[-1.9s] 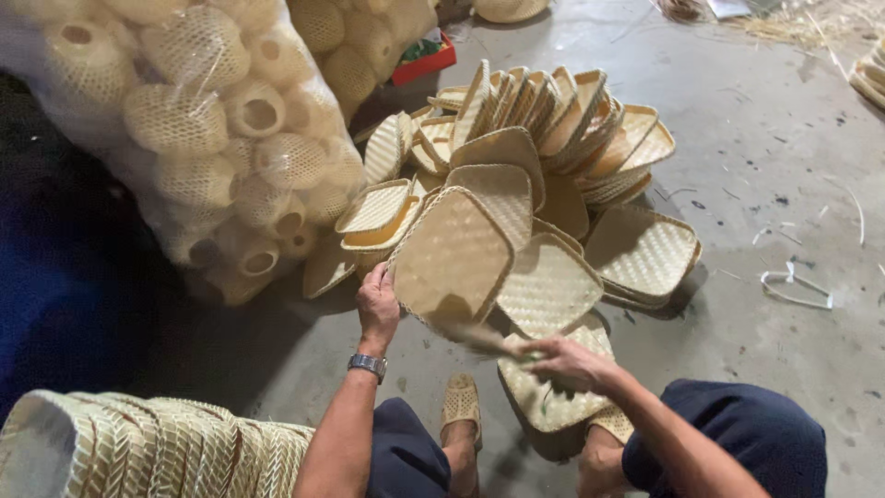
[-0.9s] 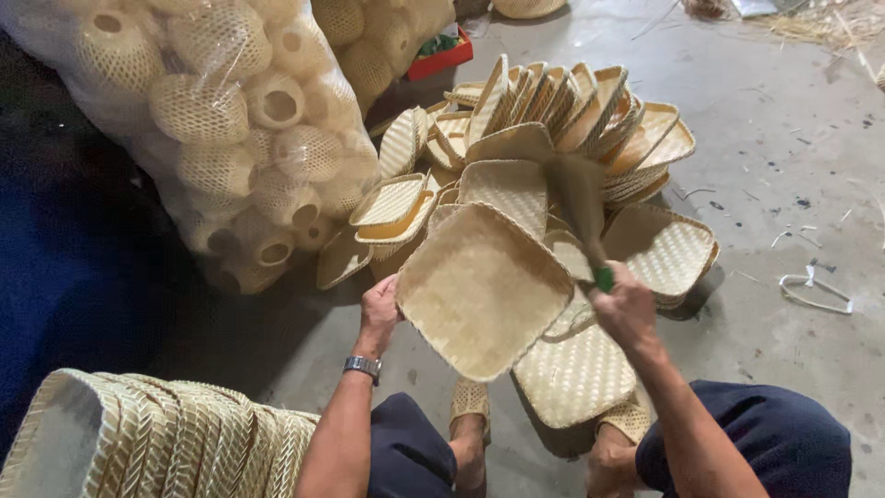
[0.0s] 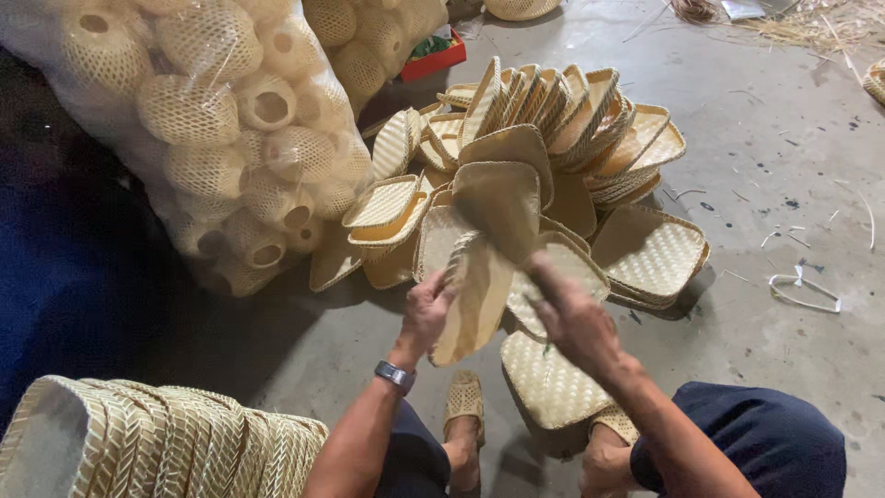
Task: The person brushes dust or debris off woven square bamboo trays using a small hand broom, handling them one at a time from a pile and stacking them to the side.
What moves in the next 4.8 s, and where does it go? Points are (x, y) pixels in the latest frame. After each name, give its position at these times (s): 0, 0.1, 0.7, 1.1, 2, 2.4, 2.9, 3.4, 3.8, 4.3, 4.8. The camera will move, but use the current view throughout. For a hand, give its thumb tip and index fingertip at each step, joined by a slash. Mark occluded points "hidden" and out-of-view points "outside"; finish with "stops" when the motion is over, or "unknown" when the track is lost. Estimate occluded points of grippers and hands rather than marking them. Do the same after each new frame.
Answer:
straw hand broom with green handle: (509, 232) (479, 268) (475, 329) (471, 312) (558, 320) (545, 349) (545, 363) (546, 365) (544, 368) (545, 374) (545, 377)
square woven bamboo tray: (472, 296) (473, 308) (436, 269) (405, 253) (347, 329) (339, 455) (350, 493) (356, 486) (360, 485) stops
left hand: (460, 285)/(462, 262) (452, 283)/(456, 261) (400, 262)/(407, 249) (364, 254)/(365, 249) (350, 329)/(351, 317) (401, 438)/(398, 440) (412, 469)/(411, 466) outside outside outside outside
right hand: (530, 302)/(529, 273) (539, 316)/(525, 285) (522, 364)/(501, 347) (512, 339)/(503, 312) (569, 362)/(565, 337) (560, 384)/(562, 358) (560, 398)/(561, 370) (563, 401)/(565, 372) (560, 403)/(562, 374) stops

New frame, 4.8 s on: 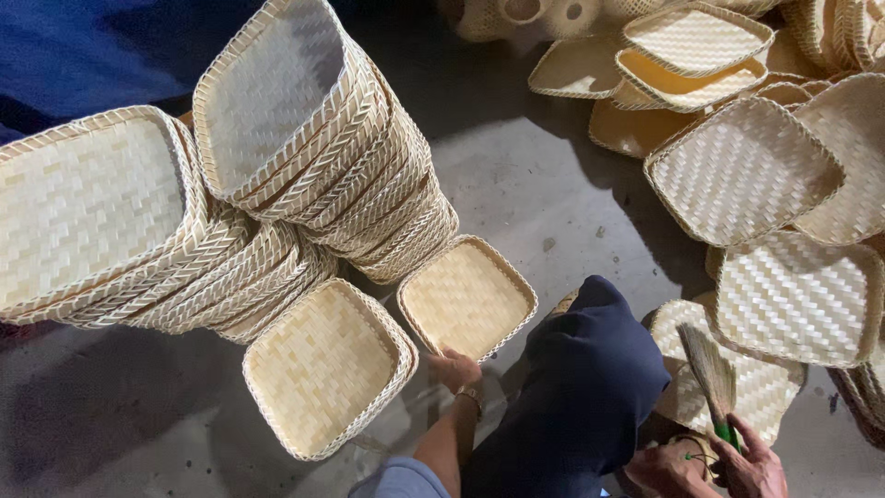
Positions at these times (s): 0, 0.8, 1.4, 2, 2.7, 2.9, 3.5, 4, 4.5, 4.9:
straw hand broom with green handle: (711, 380) (703, 382) (774, 356) outside outside outside outside (867, 363) (861, 288) (783, 235)
square woven bamboo tray: (467, 297) (465, 295) (451, 294) (437, 259) stops
square woven bamboo tray: (722, 376) (722, 376) (722, 376) (722, 376) (730, 380) (740, 379) (724, 314) (731, 199) (727, 186) (709, 132)
left hand: (441, 340)/(417, 344) (443, 341)/(436, 351) (454, 335)/(433, 352) (734, 225)/(717, 186) (735, 360)/(701, 372) (737, 353)/(713, 365) (741, 281)/(746, 277) (733, 176)/(743, 167) (724, 153)/(738, 143) (714, 127)/(725, 113)
right hand: (703, 421)/(722, 396) (698, 421)/(712, 392) (768, 421)/(789, 394) outside outside outside outside (844, 386)/(844, 368) (846, 349)/(855, 323) (817, 351)/(811, 309)

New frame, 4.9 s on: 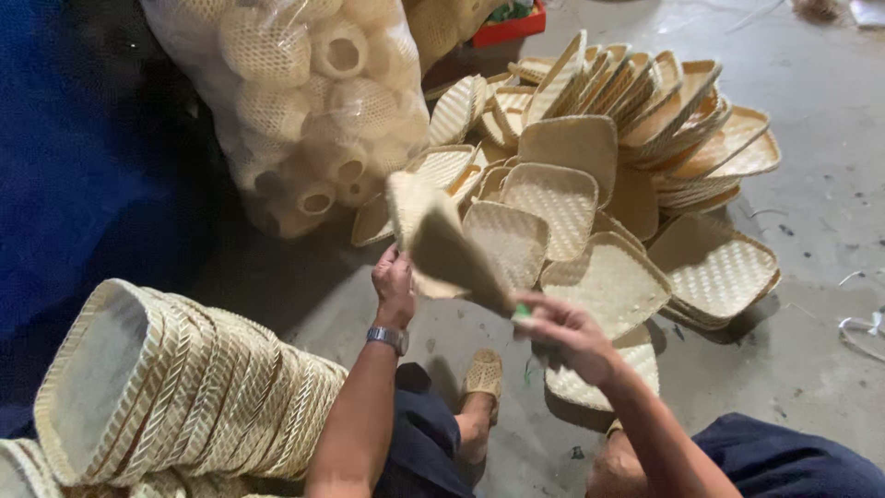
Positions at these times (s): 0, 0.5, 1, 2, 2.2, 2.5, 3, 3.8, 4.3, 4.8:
straw hand broom with green handle: (470, 270) (532, 277) (610, 234) (486, 279) (483, 319) (585, 190) (578, 355) (566, 383) (569, 396) (558, 400)
square woven bamboo tray: (422, 232) (432, 258) (512, 288) (468, 262) (459, 242) (491, 277) (381, 259) (388, 431) (391, 432) (382, 436)
left hand: (407, 233)/(413, 222) (438, 254)/(437, 252) (532, 316)/(515, 293) (426, 238)/(437, 232) (413, 238)/(424, 229) (435, 246)/(446, 243) (331, 257)/(340, 263) (349, 463)/(320, 491) (369, 489)/outside (369, 490)/outside
right hand: (531, 321)/(518, 299) (538, 328)/(546, 330) (570, 286)/(581, 289) (517, 338)/(512, 307) (531, 342)/(520, 323) (582, 267)/(592, 242) (594, 389)/(598, 359) (588, 416)/(588, 384) (588, 425)/(587, 394) (584, 437)/(559, 423)

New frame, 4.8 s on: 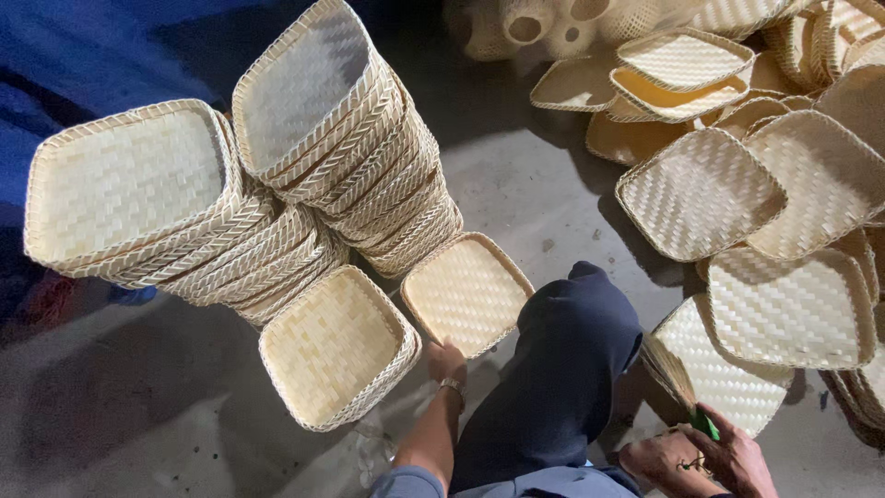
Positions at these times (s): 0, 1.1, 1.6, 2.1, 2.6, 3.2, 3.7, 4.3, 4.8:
straw hand broom with green handle: (675, 380) (705, 363) (772, 343) outside outside outside outside (806, 319) (772, 264)
square woven bamboo tray: (466, 293) (465, 292) (458, 290) (486, 254) stops
square woven bamboo tray: (700, 194) (700, 194) (700, 194) (700, 194) (700, 194) (694, 183) (758, 200) (726, 163) (712, 157)
left hand: (441, 327)/(430, 337) (455, 332)/(438, 338) (463, 323)/(452, 333) (629, 217)/(620, 194) (746, 233)/(722, 250) (707, 205)/(702, 219) (717, 162)/(712, 152) (713, 117)/(728, 94) (692, 111)/(700, 94)
right hand: (678, 427)/(662, 399) (709, 412)/(728, 385) (769, 414)/(795, 390) outside outside outside outside (810, 347)/(810, 342) (768, 311)/(770, 299)

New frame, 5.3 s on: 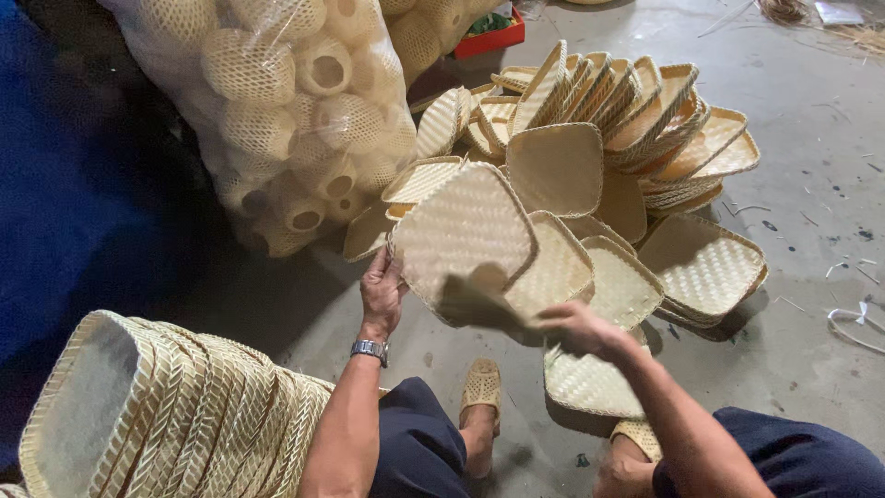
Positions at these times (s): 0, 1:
straw hand broom with green handle: (491, 310) (591, 212)
square woven bamboo tray: (462, 241) (503, 270)
left hand: (403, 248)/(400, 225) (520, 320)/(521, 297)
right hand: (537, 319)/(532, 312) (569, 268)/(571, 274)

